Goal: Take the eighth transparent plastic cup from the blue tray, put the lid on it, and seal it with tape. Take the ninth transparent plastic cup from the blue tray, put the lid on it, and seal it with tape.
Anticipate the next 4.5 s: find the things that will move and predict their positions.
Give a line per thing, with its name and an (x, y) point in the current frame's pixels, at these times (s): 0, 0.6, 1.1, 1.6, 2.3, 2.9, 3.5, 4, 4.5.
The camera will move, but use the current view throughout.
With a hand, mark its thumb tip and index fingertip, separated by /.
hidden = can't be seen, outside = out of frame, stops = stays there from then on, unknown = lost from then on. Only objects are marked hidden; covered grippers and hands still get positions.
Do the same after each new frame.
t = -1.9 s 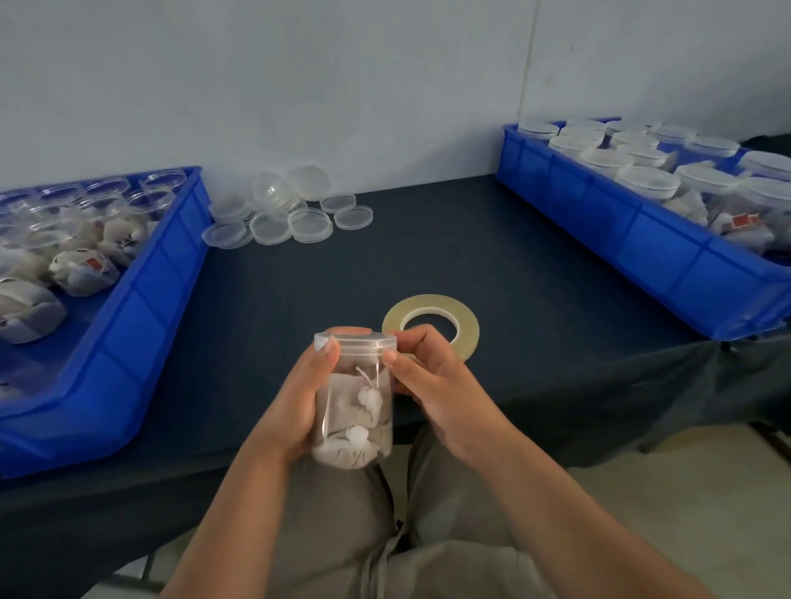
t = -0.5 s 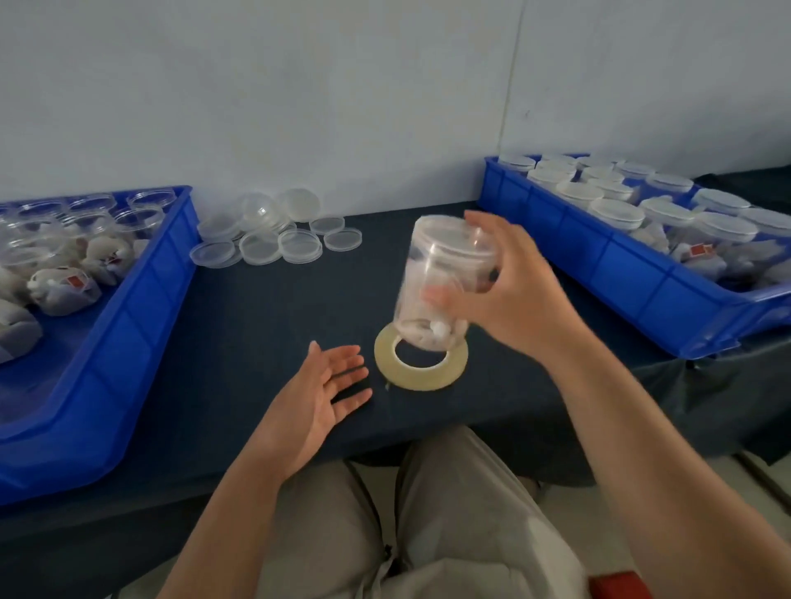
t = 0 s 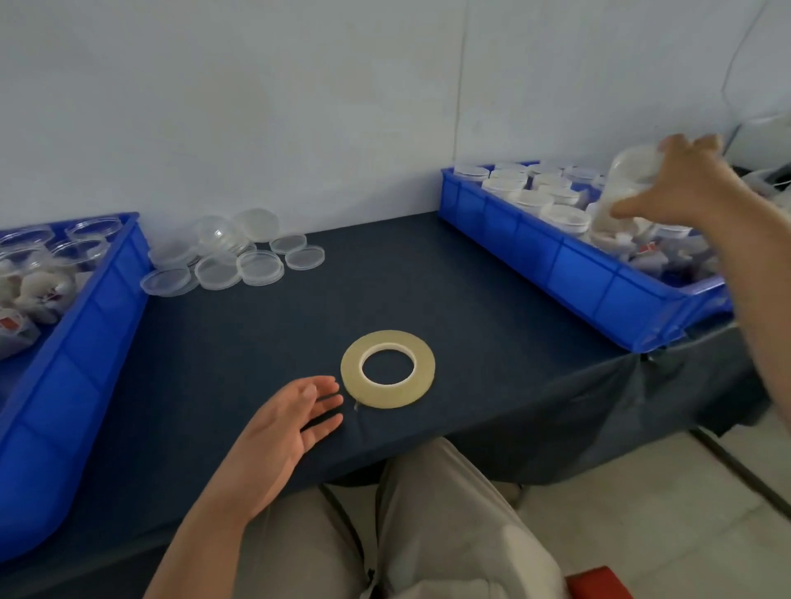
clear plastic cup with tea bags: (628, 198) (602, 245) (596, 236) (570, 226) stops
clear plastic cup with tea bags: outside outside outside outside outside outside outside (60, 268) (305, 361)
left hand: (309, 389)/(333, 383) (309, 398)/(334, 391) (309, 401)/(334, 394) (311, 394)/(337, 391) (272, 401)/(282, 417) outside outside (77, 257)/(28, 215) (312, 389)/(299, 363)
right hand: (605, 218)/(669, 160) (589, 227)/(614, 228) (588, 216)/(615, 216) (450, 243)/(462, 241) (318, 388)/(348, 421) (321, 388)/(347, 417) (325, 397)/(349, 421) (320, 397)/(344, 419) (292, 407)/(339, 321)

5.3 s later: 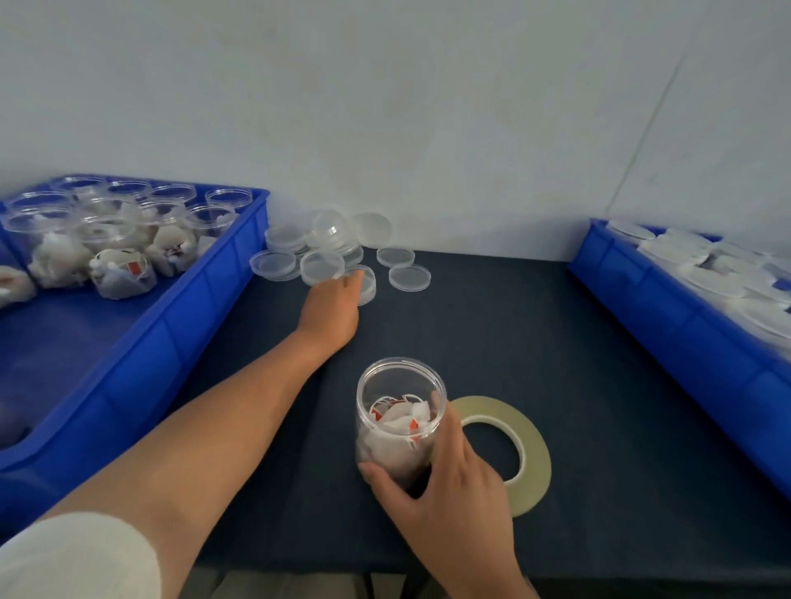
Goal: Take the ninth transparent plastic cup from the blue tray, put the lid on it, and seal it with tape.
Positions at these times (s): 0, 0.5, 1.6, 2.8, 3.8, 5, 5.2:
clear plastic cup with tea bags: (399, 420) (395, 435) (398, 455) (389, 475) (399, 456) (377, 436) (378, 437)
roll of yellowish tape: (489, 453) (489, 453) (489, 453) (489, 453) (489, 453) (487, 463) (499, 474)
round translucent plastic lid: (357, 280) (308, 376) (415, 389) (403, 408) (407, 404) (381, 381) (381, 383)
round translucent plastic lid: (362, 293) (324, 307) stops
left hand: (339, 300)/(353, 274) (303, 344)/(309, 332) (475, 431)/(453, 365) (459, 442)/(453, 437) (463, 430)/(449, 373) (417, 427)/(414, 351) (415, 427)/(414, 351)
right hand: (358, 465)/(424, 392) (362, 468)/(432, 402) (364, 474)/(414, 409) (358, 493)/(410, 418) (359, 487)/(408, 410) (454, 502)/(475, 439) (475, 568)/(476, 463)

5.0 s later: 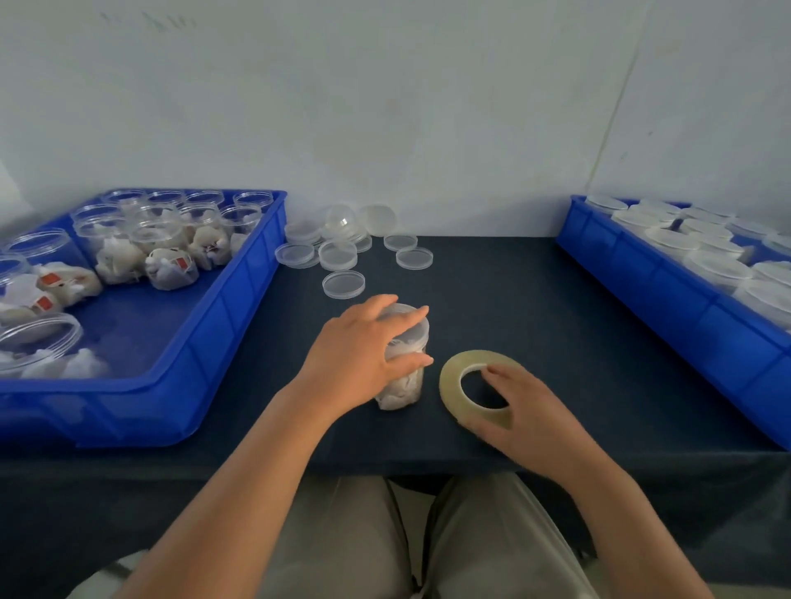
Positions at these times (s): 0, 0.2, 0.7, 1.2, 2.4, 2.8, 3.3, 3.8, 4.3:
clear plastic cup with tea bags: (400, 359) (401, 360) (398, 354) (398, 354) (410, 389) (430, 393) (431, 394) (424, 396) (415, 398)
roll of yellowish tape: (487, 389) (497, 396) (485, 386) (468, 398) (488, 399) (499, 409) (496, 410) (494, 410) (502, 399)
round translucent plastic lid: (400, 322) (400, 324) (397, 328) (397, 328) (420, 344) (443, 357) (442, 358) (434, 355) (427, 353)
left hand: (430, 354)/(423, 301) (429, 355)/(424, 301) (470, 413)/(456, 375) (443, 395)/(446, 382) (420, 357)/(399, 319) (467, 392)/(428, 325) (476, 396)/(428, 327) (447, 372)/(415, 326) (424, 362)/(421, 326)
right hand: (462, 415)/(477, 375) (481, 459)/(479, 392) (476, 415)/(494, 416) (452, 413)/(461, 397) (475, 391)/(462, 406) (474, 389)/(463, 394) (478, 392)/(464, 394) (463, 394)/(456, 387) (499, 387)/(478, 358)

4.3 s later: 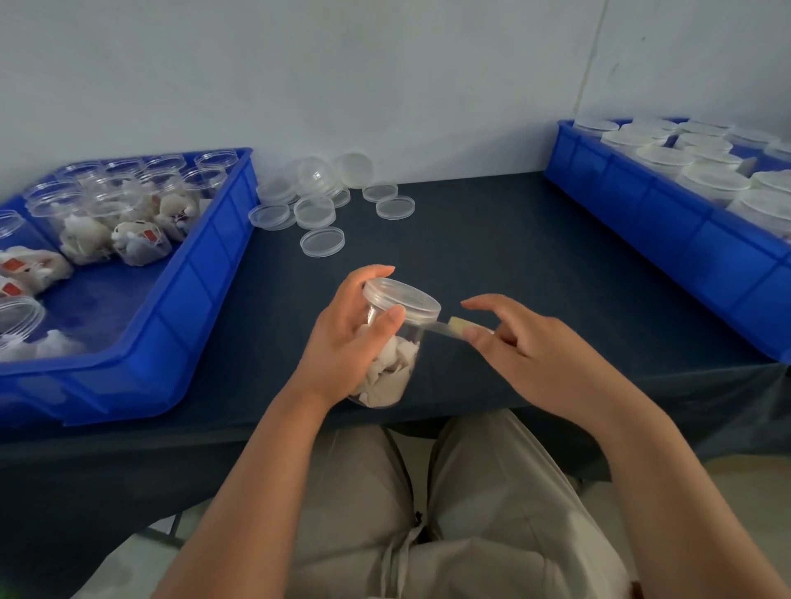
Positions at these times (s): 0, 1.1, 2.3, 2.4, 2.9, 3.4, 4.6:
roll of yellowish tape: (476, 335) (453, 346) (461, 343) (454, 342) (460, 329) (452, 340) (469, 337)
left hand: (398, 308)/(394, 271) (421, 319)/(381, 286) (433, 327)/(396, 291) (419, 315)/(389, 290) (392, 300)/(403, 302) (397, 309)/(377, 272) (386, 287)/(408, 300)
right hand: (473, 323)/(456, 299) (433, 336)/(431, 306) (439, 336)/(432, 297) (432, 342)/(432, 292) (451, 331)/(437, 300) (434, 335)/(430, 303) (449, 340)/(436, 299)

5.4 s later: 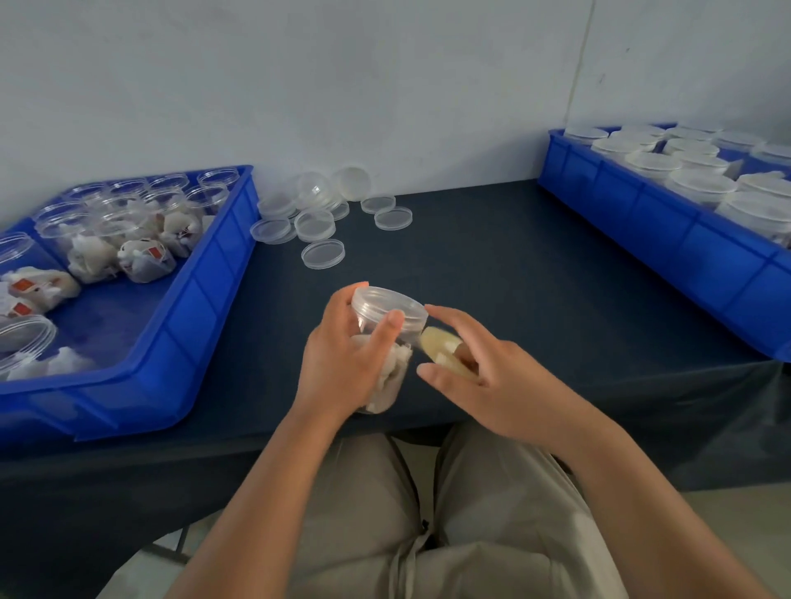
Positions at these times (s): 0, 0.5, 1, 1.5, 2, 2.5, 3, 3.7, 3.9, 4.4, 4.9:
clear plastic cup with tea bags: (382, 351) (384, 367) (385, 363) (390, 363) (396, 365) (390, 366) (393, 367) (385, 389) (367, 370) (382, 377) (397, 390)
roll of yellowish tape: (450, 353) (455, 343) (451, 356) (465, 330) (472, 335) (460, 343) (470, 357) (511, 314) (489, 317) (488, 326) (488, 326)
round translucent plastic lid: (389, 306) (400, 320) (394, 321) (404, 314) (407, 318) (397, 317) (402, 322) (386, 341) (363, 318) (380, 322) (395, 331)
left hand: (393, 310)/(371, 285) (370, 304)/(397, 307) (428, 343)/(375, 284) (384, 300)/(400, 291) (408, 337)/(398, 312) (435, 360)/(377, 296) (433, 355)/(390, 294) (425, 383)/(383, 317) (398, 344)/(359, 294) (371, 316)/(371, 294) (375, 323)/(385, 302)
right hand: (424, 365)/(427, 309) (433, 347)/(424, 311) (422, 353)/(420, 313) (448, 341)/(432, 339) (454, 342)/(438, 342) (443, 347)/(428, 351) (447, 346)/(429, 345) (469, 308)/(459, 301) (444, 331)/(439, 298) (408, 336)/(409, 306) (422, 336)/(412, 305)

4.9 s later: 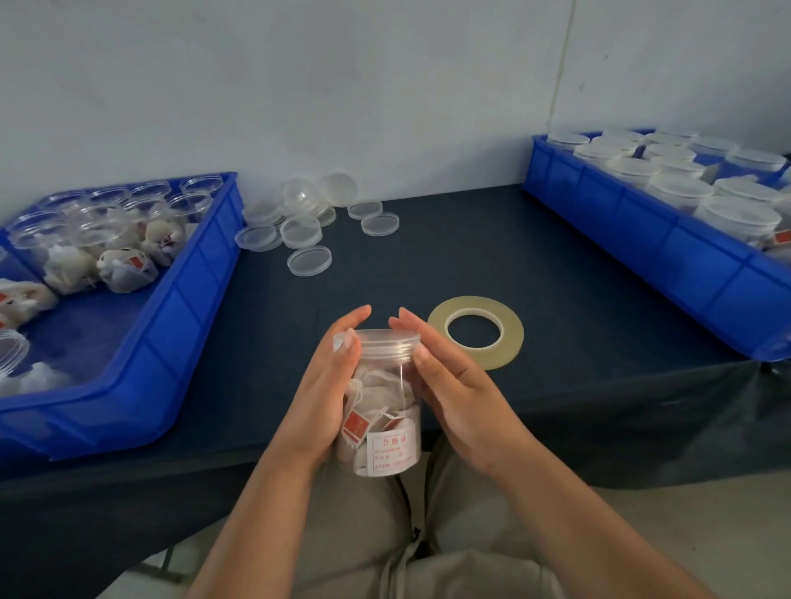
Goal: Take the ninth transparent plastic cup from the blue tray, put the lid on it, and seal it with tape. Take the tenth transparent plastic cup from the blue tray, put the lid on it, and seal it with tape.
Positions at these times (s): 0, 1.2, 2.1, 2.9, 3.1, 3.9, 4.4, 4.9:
clear plastic cup with tea bags: (381, 403) (721, 146) (733, 222) (755, 201) stops
clear plastic cup with tea bags: (16, 364) (16, 364) (16, 364) (16, 364) (16, 364) outside (36, 232) (360, 330)
round translucent plastic lid: (378, 342) (760, 99) (746, 206) (758, 190) stops
left hand: (359, 332)/(370, 311) (358, 343)/(373, 342) (367, 350)/(381, 349) (370, 350)/(381, 352) (359, 352)/(371, 356) (45, 357)/(5, 322) (89, 236)/(133, 220) (391, 352)/(411, 330)
right hand: (407, 345)/(397, 313) (694, 157)/(785, 53) (738, 198)/(782, 210) (477, 273)/(501, 297) (380, 354)/(407, 377) (372, 373)/(400, 391) (364, 370)/(393, 386) (354, 380)/(371, 318)

